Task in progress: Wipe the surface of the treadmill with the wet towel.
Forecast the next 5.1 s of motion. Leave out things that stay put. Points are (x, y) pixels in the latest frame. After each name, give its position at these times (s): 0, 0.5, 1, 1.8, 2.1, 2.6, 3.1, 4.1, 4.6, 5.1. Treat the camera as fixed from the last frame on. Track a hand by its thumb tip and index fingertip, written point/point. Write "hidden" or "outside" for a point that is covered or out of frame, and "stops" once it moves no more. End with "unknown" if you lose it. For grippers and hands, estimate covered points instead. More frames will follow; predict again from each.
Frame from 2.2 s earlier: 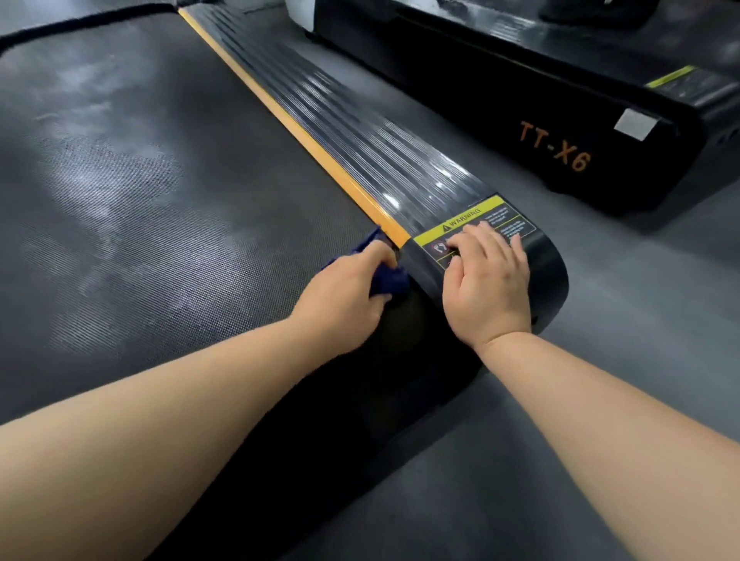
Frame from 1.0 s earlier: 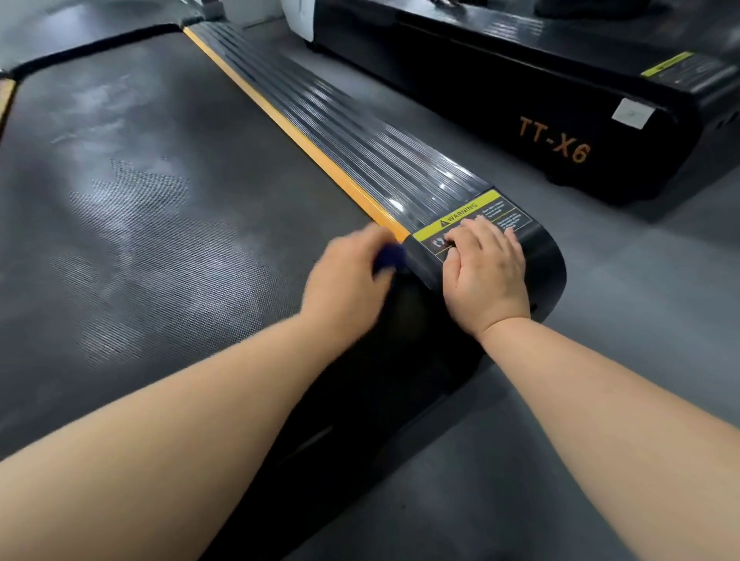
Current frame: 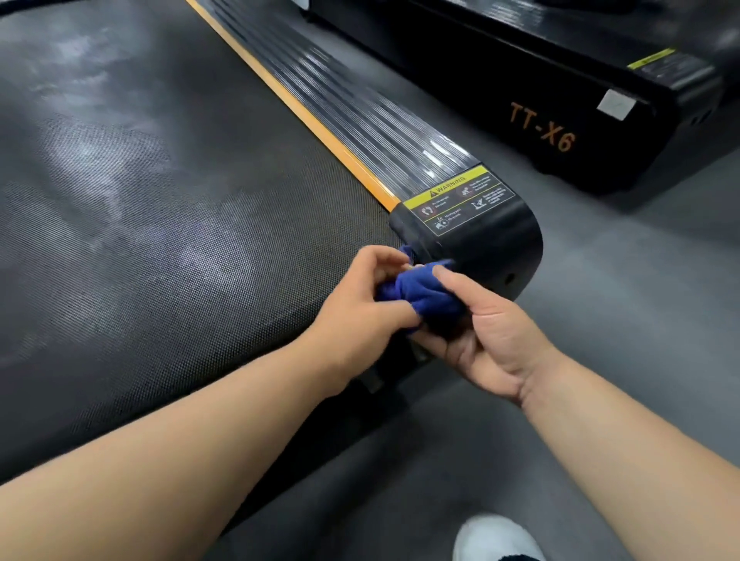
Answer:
blue towel: (422, 291) (358, 233) (316, 280) (325, 301) (406, 283) (410, 287) (390, 299) (378, 321) (371, 339) (362, 351)
left hand: (425, 320)/(416, 266) (270, 294)/(265, 254) (259, 301)/(264, 255) (257, 306)/(267, 255) (261, 297)/(262, 255) (257, 301)/(262, 255) stops
right hand: (431, 270)/(405, 270) (354, 260)/(362, 234) (326, 292)/(320, 282) (335, 327)/(329, 310) (420, 271)/(435, 269) (407, 280)/(416, 271) (388, 296)/(398, 288) (383, 323)/(392, 315) (379, 335)/(378, 323) (367, 345)/(362, 337)

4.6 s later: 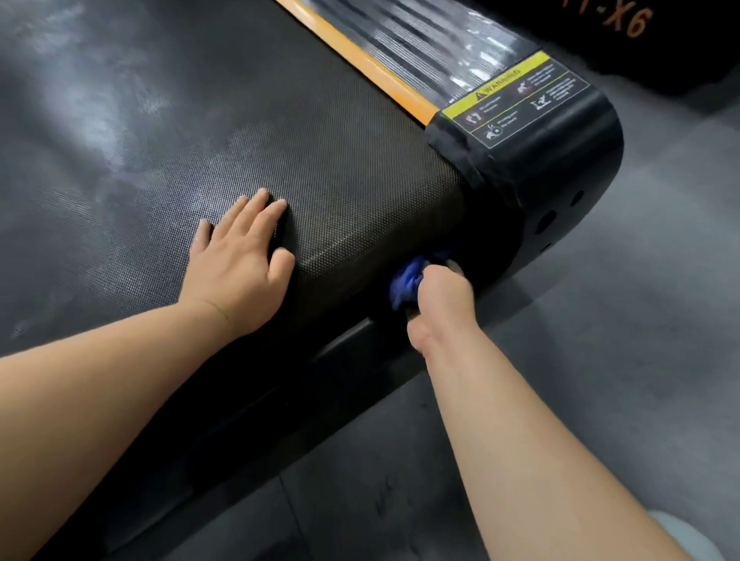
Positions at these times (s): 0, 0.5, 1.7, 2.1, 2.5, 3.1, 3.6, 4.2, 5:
blue towel: (410, 281) (402, 295) (368, 232) (413, 213) (402, 234) (315, 279) (336, 334) (346, 328) (264, 307)
left hand: (284, 249)/(281, 197) (283, 248)/(280, 196) (261, 234)/(275, 213) (255, 233)/(274, 212) (251, 236)/(272, 219) (186, 334)/(171, 294) (194, 345)/(171, 309) (201, 346)/(172, 307) (231, 376)/(204, 308)
right hand: (419, 275)/(416, 263) (406, 288)/(400, 279) (371, 258)/(374, 226) (416, 235)/(424, 196) (401, 255)/(407, 214) (320, 300)/(317, 263) (346, 311)/(344, 313) (355, 319)/(353, 307) (285, 330)/(274, 295)

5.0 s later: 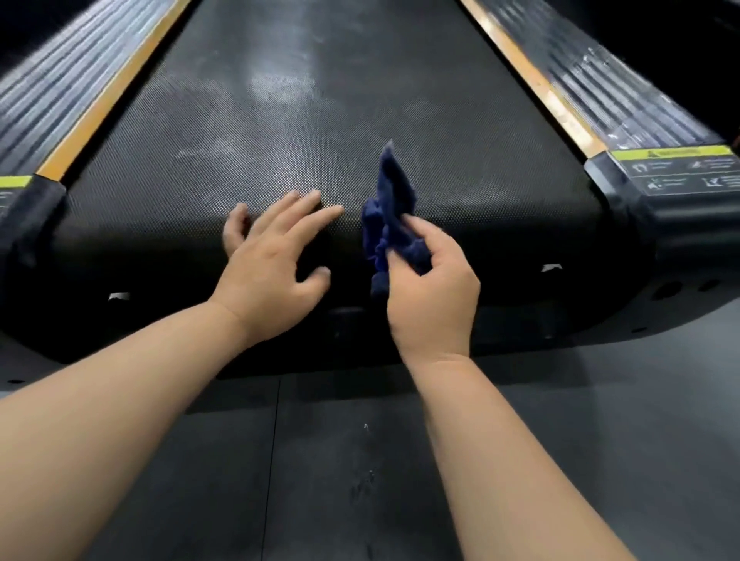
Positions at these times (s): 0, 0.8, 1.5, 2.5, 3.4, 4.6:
blue towel: (390, 222) (396, 221) (411, 209) (377, 211) (166, 192) (192, 134)
left hand: (331, 265)/(338, 201) (374, 261)/(390, 204) (392, 222)/(407, 209) (354, 225)/(359, 216) (184, 208)/(183, 203) (164, 144)/(184, 136)
right hand: (395, 250)/(403, 217) (491, 198)/(479, 175) (495, 200)/(477, 179) (416, 166)/(398, 150) (325, 172)/(306, 167) (324, 176)/(308, 164)

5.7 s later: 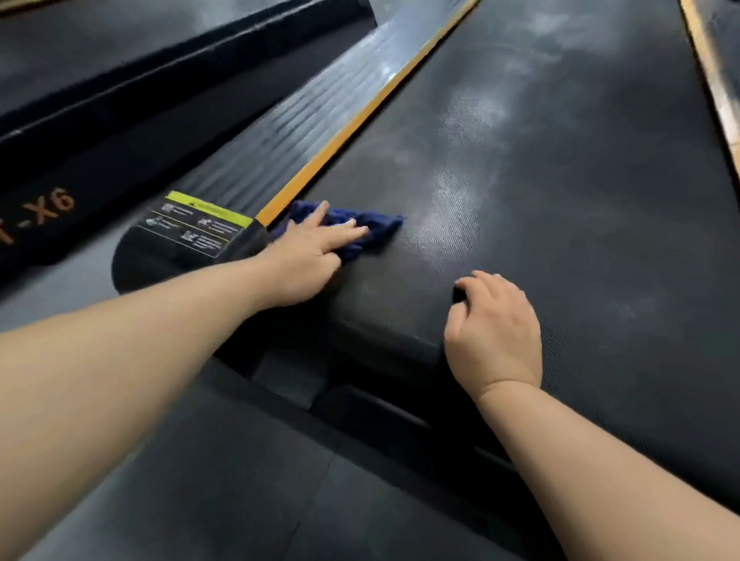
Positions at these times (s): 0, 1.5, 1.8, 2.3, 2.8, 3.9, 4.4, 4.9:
blue towel: (341, 226) (245, 258) (333, 314) (272, 302) (356, 355) (269, 340) (315, 377) (258, 372)
left hand: (331, 250)/(364, 219) (205, 293)/(197, 244) (205, 292)/(195, 244) (208, 297)/(198, 248) (236, 333)/(245, 279) (149, 373)/(171, 293) (281, 385)/(317, 376) (239, 341)/(252, 314)
right hand: (462, 303)/(458, 292) (246, 278)/(245, 242) (350, 344)/(331, 308) (295, 324)/(275, 291) (382, 373)/(346, 330) (284, 357)/(284, 339) (321, 422)/(337, 321) (271, 386)/(274, 352)

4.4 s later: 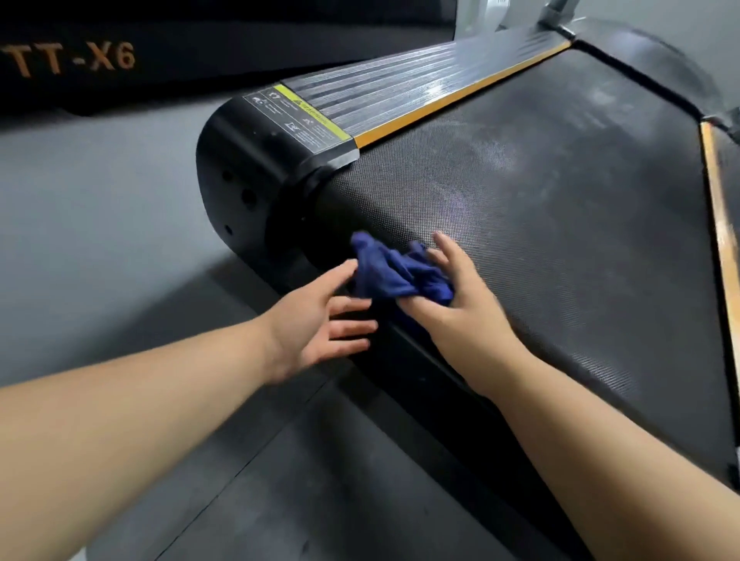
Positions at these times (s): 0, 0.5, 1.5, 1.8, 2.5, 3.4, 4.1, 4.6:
blue towel: (397, 273) (353, 250) (359, 249) (316, 310) (333, 255) (334, 244) (377, 248) (356, 254)
left hand: (368, 268)/(385, 280) (347, 217)/(370, 196) (295, 185)/(312, 178) (280, 160)/(308, 162) (234, 151)/(251, 130) (337, 220)/(352, 237) (346, 244)/(355, 247) (352, 239)/(360, 226)
right hand: (395, 308)/(428, 235) (384, 253)/(370, 239) (433, 182)/(385, 243) (372, 330)/(364, 300) (452, 270)/(450, 247) (345, 193)/(338, 212) (395, 206)/(402, 186) (369, 286)/(350, 261)

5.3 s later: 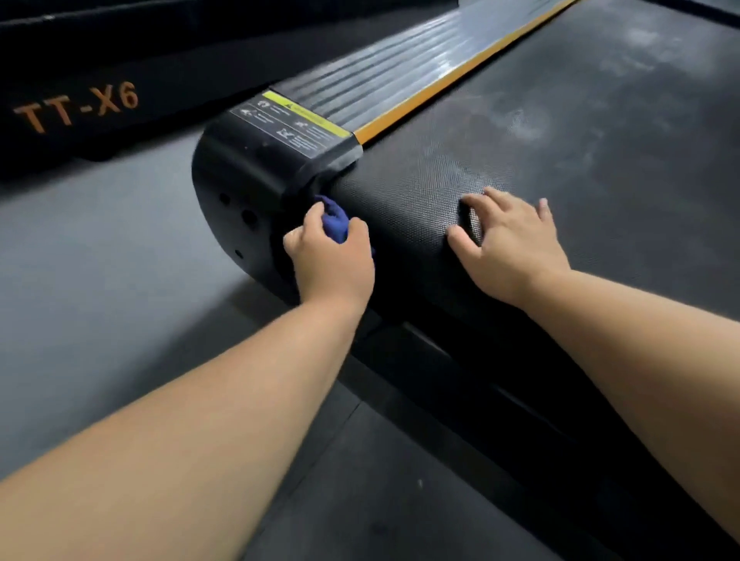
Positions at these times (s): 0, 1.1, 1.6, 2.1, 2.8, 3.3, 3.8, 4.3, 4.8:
blue towel: (333, 220) (390, 302) (371, 274) (379, 290) (473, 337) (392, 293) (366, 277) (344, 263) (388, 286)
left hand: (348, 220)/(325, 201) (382, 294)/(388, 293) (365, 272)/(371, 262) (382, 289)/(385, 277) (466, 336)/(481, 336) (394, 291)/(399, 277) (373, 271)/(376, 266) (342, 261)/(348, 244) (380, 284)/(388, 278)
right hand: (449, 225)/(463, 198) (452, 223)/(467, 196) (457, 219)/(467, 199) (501, 220)/(492, 202) (689, 309)/(674, 303) (656, 314)/(646, 305) (513, 259)/(516, 248) stops

